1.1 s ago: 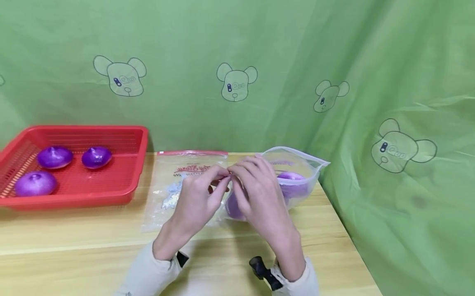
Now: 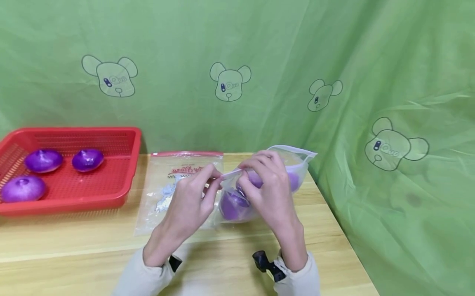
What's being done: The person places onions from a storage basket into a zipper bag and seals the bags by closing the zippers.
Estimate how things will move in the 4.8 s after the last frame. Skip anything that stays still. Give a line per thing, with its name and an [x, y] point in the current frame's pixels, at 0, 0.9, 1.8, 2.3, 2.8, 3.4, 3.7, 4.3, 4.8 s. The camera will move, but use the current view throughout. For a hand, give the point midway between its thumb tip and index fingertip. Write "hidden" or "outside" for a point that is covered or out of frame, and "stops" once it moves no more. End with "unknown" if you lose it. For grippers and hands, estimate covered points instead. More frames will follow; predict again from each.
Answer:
white-zipper bag of onions: [260, 186] [259, 188] [260, 191] [256, 194] [256, 194] [256, 194] [257, 193] [254, 191] [278, 183]
left hand: [235, 180] [233, 179] [229, 178] [235, 177] [232, 178] [229, 177] [226, 176] [223, 172] [231, 174]
right hand: [254, 170] [270, 163] [286, 161] [285, 164] [289, 162] [306, 159] [318, 153] [303, 163] [321, 165]

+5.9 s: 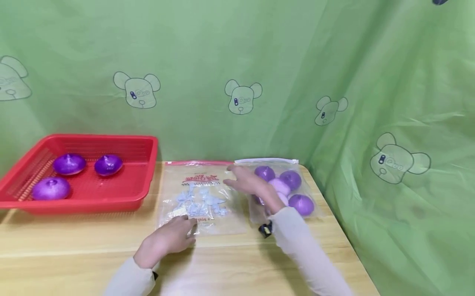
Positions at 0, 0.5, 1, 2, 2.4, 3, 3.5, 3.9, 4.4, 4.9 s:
red-zipper printed plastic bag: [202, 198] [202, 198] [203, 197] [212, 197] [225, 186] [223, 163] [209, 180] [204, 185] [205, 204] [207, 205]
left hand: [207, 235] [204, 233] [198, 227] [205, 221] [208, 206] [211, 187] [197, 181] [194, 185] [209, 192] [212, 194]
right hand: [239, 173] [240, 174] [242, 173] [247, 168] [256, 163] [244, 180] [209, 208] [206, 203] [202, 197] [210, 194]

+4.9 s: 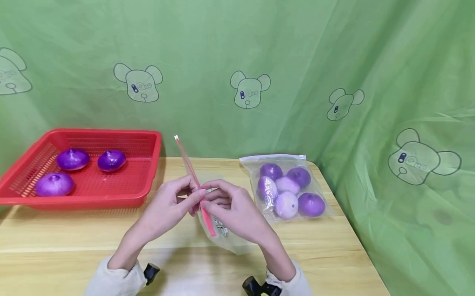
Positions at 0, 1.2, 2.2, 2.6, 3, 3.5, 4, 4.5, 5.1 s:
red-zipper printed plastic bag: [210, 206] [209, 208] [214, 183] [214, 188] [214, 189] [211, 187] [212, 195] [211, 192] [208, 185]
left hand: [215, 195] [219, 192] [202, 196] [190, 194] [183, 194] [187, 187] [188, 192] [183, 183] [195, 190]
right hand: [213, 195] [215, 192] [244, 186] [252, 177] [250, 176] [236, 176] [231, 185] [236, 175] [226, 173]

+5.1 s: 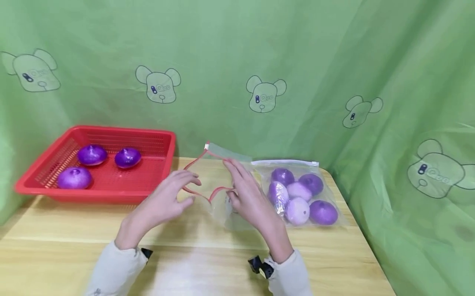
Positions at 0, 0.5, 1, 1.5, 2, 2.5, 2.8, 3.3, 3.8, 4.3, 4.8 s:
red-zipper printed plastic bag: [221, 186] [219, 182] [220, 184] [224, 184] [226, 186] [228, 185] stops
light purple onion: [75, 178] [75, 178] [75, 178] [75, 178] [75, 178] [85, 178] [87, 177] [94, 168] [101, 160] [126, 156] [169, 151]
left hand: [209, 191] [205, 184] [175, 170] [145, 165] [107, 164] [107, 181] [110, 178] [117, 165] [121, 156] [140, 152] [182, 150]

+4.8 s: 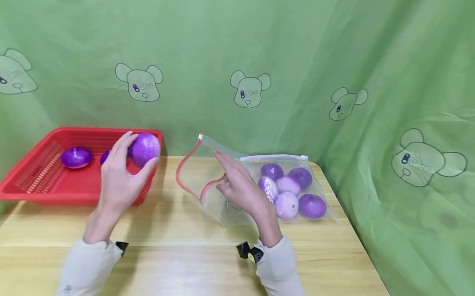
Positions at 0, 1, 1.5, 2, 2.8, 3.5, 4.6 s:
light purple onion: [145, 150] [193, 177] [219, 187] [219, 191] stops
left hand: [162, 148] [208, 171] [208, 176] [209, 180] [195, 172] [165, 167] [132, 150]
right hand: [229, 168] [233, 166] [238, 160] [235, 158] [232, 166] stops

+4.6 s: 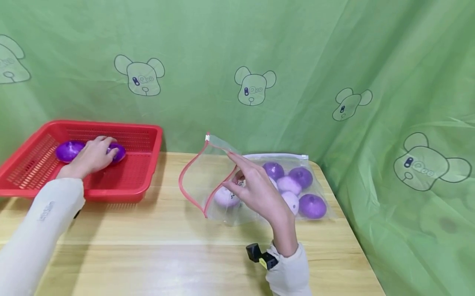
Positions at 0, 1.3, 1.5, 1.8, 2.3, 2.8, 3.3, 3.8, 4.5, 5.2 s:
light purple onion: [226, 195] [229, 196] [227, 197] [227, 197] [227, 196] [225, 196] [226, 193] [230, 194] [235, 197] [235, 200]
dark purple onion: [114, 153] [132, 161] [133, 160] [134, 160] [140, 153] [167, 158] [194, 178] [195, 182] [219, 188] [217, 192]
left hand: [131, 146] [151, 158] [150, 159] [150, 157] [155, 153] [183, 160] [209, 179] [211, 182] [210, 184] [203, 177]
right hand: [237, 168] [238, 167] [237, 168] [237, 168] [236, 168] [235, 168] [237, 163] [245, 158] [247, 162] [243, 162]

